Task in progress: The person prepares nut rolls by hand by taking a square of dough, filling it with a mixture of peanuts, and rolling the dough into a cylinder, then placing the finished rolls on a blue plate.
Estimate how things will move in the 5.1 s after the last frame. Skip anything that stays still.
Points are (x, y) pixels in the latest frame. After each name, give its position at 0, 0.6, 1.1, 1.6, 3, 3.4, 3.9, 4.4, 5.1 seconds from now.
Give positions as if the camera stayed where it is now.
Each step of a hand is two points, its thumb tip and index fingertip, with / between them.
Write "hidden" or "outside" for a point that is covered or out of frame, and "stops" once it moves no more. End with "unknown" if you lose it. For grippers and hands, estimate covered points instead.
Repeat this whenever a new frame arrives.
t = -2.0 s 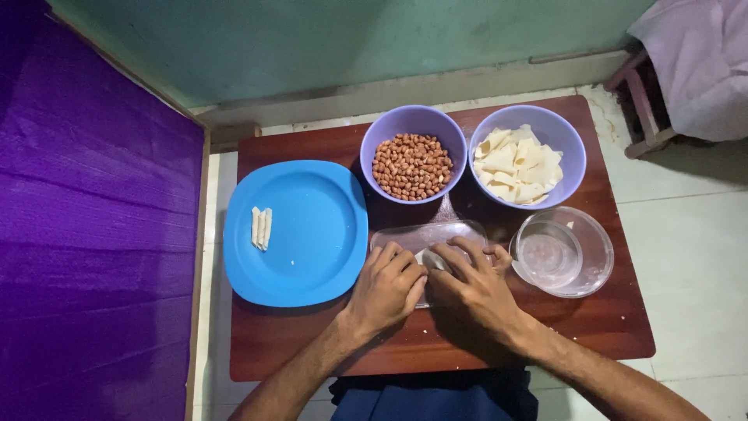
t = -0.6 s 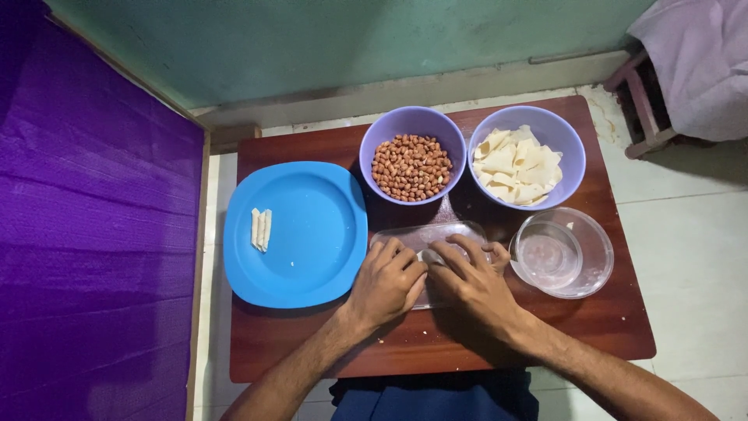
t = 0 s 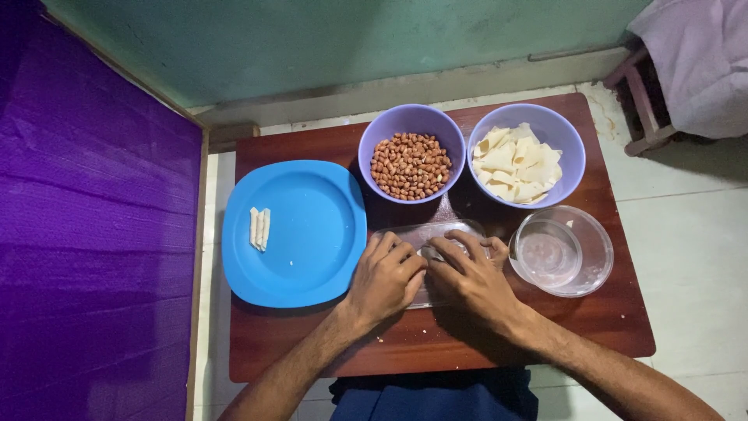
rolled dough cylinder: (425, 254) (425, 251) (425, 250) (425, 247) (429, 239) (429, 238) (423, 251) (432, 250) (430, 253)
left hand: (423, 271)/(423, 265) (424, 265)/(421, 263) (425, 264)/(424, 261) (426, 263)/(422, 260) (428, 252)/(421, 253) (427, 253)/(420, 252) (429, 261)/(427, 256) (437, 268)/(445, 266) (437, 258)/(445, 255)
right hand: (434, 275)/(430, 268) (440, 271)/(432, 263) (439, 272)/(432, 265) (440, 268)/(431, 260) (440, 260)/(435, 251) (442, 261)/(434, 251) (435, 259)/(436, 256) (445, 266)/(448, 262) (468, 280)/(462, 250)

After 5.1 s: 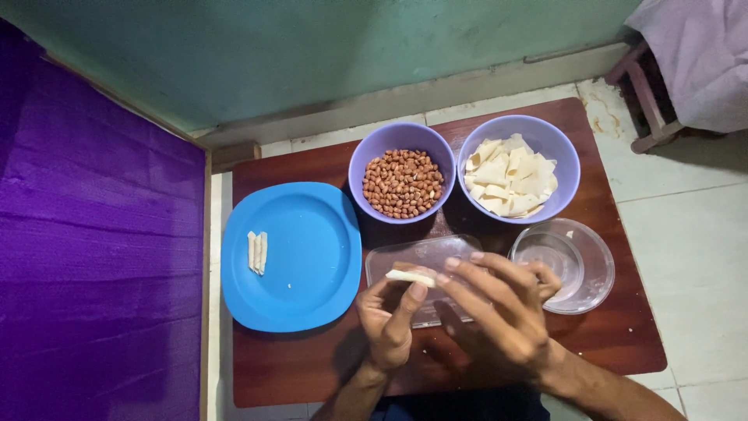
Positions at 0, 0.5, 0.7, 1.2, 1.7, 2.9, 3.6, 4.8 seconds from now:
rolled dough cylinder: (415, 278) (415, 270) (415, 262) (438, 253) (430, 240) (418, 249) (415, 251) (411, 263)
left hand: (422, 284)/(430, 280) (415, 276)/(424, 270) (416, 267)/(427, 261) (439, 260)/(451, 253) (435, 252)/(447, 246) (419, 253)/(421, 252) (425, 262)/(424, 250) (419, 274)/(406, 264)
right hand: (449, 310)/(442, 278) (522, 275)/(535, 268) (510, 279)/(532, 266) (489, 298)/(499, 312) (466, 279)/(469, 279) (451, 259)/(433, 241) (432, 267)/(434, 258) (425, 273)/(423, 246)

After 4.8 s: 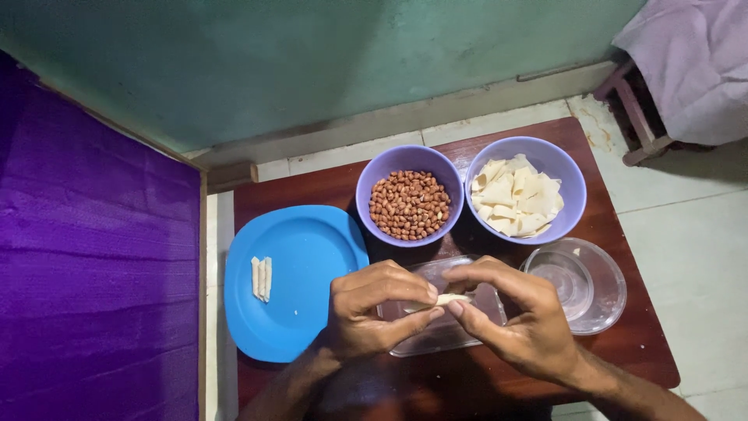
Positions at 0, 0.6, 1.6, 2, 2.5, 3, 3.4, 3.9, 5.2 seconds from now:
rolled dough cylinder: (439, 301) (376, 323) (269, 283) (271, 280) (272, 279) stops
left hand: (446, 311)/(434, 301) (368, 326)/(359, 327) (258, 308)/(258, 299) (268, 303)/(265, 302) (261, 301)/(258, 297) (260, 302)/(259, 296) (257, 305)/(250, 298) (221, 283)/(216, 281) (410, 235)/(412, 189)
right hand: (451, 308)/(447, 279) (375, 338)/(370, 324) (265, 277)/(270, 279) (263, 272)/(273, 273) (265, 274)/(274, 272) (271, 273)/(279, 269) (266, 262)/(275, 261) (266, 242)/(282, 242) (496, 181)/(485, 172)

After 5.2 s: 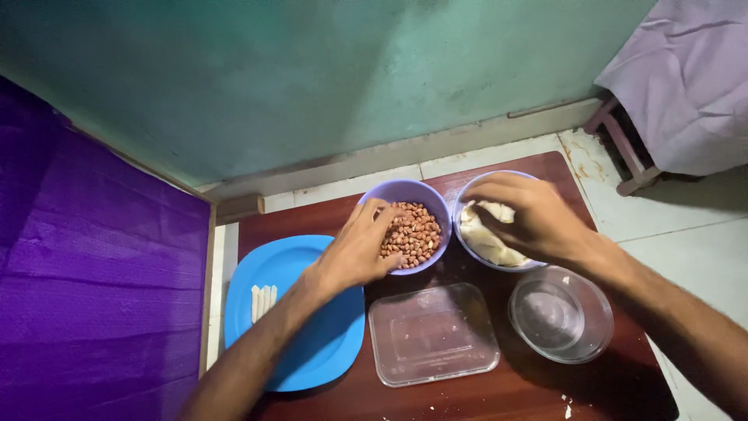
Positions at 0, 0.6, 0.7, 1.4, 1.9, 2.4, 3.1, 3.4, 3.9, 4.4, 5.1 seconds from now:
handful of peanuts: hidden hidden hidden (397, 220) (403, 224) (403, 238) (398, 222) (404, 224) (405, 240) (400, 220) (404, 224)
left hand: (401, 259)/(403, 215) (393, 242)/(393, 212) (392, 239)/(390, 216) (385, 231)/(388, 211) (398, 258)/(399, 205) (393, 242)/(390, 212) (387, 238)/(385, 218) (376, 253)/(397, 202) (384, 233)/(393, 212) (383, 225)/(389, 206) (393, 260)/(388, 207)
right hand: (476, 208)/(466, 200) (401, 247)/(397, 216) (408, 250)/(403, 216) (412, 225)/(399, 213) (416, 230)/(401, 218) (405, 248)/(391, 213) (411, 224)/(397, 215) (419, 231)/(411, 221) (414, 238)/(407, 213) (413, 231)/(401, 211) (412, 245)/(398, 219)

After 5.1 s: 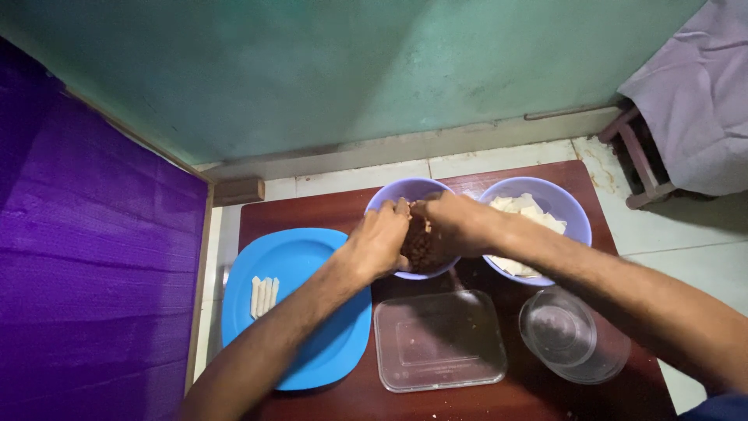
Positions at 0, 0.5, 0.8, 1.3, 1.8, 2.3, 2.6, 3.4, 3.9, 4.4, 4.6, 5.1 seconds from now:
handful of peanuts: (417, 228) (412, 240) (411, 219) (416, 223) (417, 243) (413, 226) (421, 223) (413, 234) (412, 214) (415, 222) (417, 225) hidden
left hand: (403, 265)/(401, 208) (402, 247)/(400, 213) (398, 230)/(401, 211) (400, 255)/(403, 214) (404, 259)/(402, 214) (405, 234)/(403, 217) (398, 254)/(403, 208) (406, 254)/(404, 211) (400, 239)/(408, 201) (399, 230)/(408, 221) (398, 225)/(402, 222) (434, 263)/(442, 219)
right hand: (426, 251)/(412, 222) (421, 251)/(412, 212) (425, 233)/(414, 211) (435, 233)/(419, 220) (428, 252)/(412, 211) (426, 240)/(415, 215) (427, 238)/(417, 219) (418, 258)/(416, 209) (424, 229)/(415, 215) (435, 217)/(418, 220) (437, 220)/(417, 219) (469, 198)/(455, 194)

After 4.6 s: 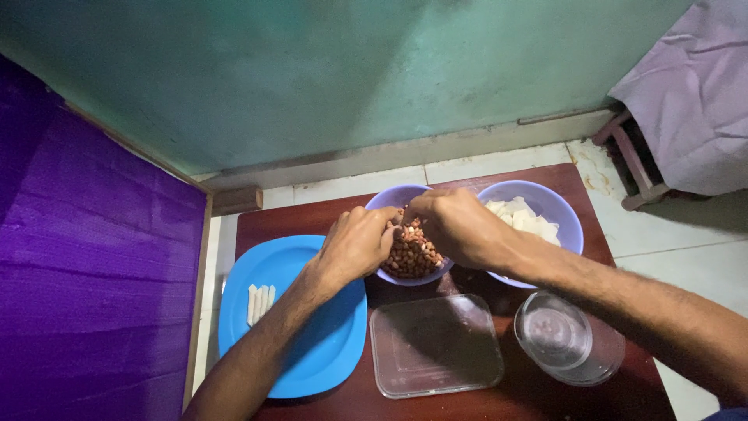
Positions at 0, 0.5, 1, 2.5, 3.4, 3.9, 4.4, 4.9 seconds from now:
square of dough: hidden hidden (530, 229) (553, 212) (543, 221) (546, 218) (537, 224) (523, 220)
left hand: (390, 230)/(395, 227) (427, 267)/(434, 223) (415, 254)/(416, 233) (553, 230)/(553, 206) (540, 230)/(533, 220) (539, 223)/(533, 214) (528, 211)/(529, 198) (510, 206)/(515, 187)
right hand: (428, 224)/(408, 224) (458, 202)/(444, 198) (542, 243)/(520, 225) (562, 215)/(551, 191) (559, 218)/(547, 204) (561, 222)/(549, 199) (543, 222)/(534, 202) (512, 256)/(512, 240)

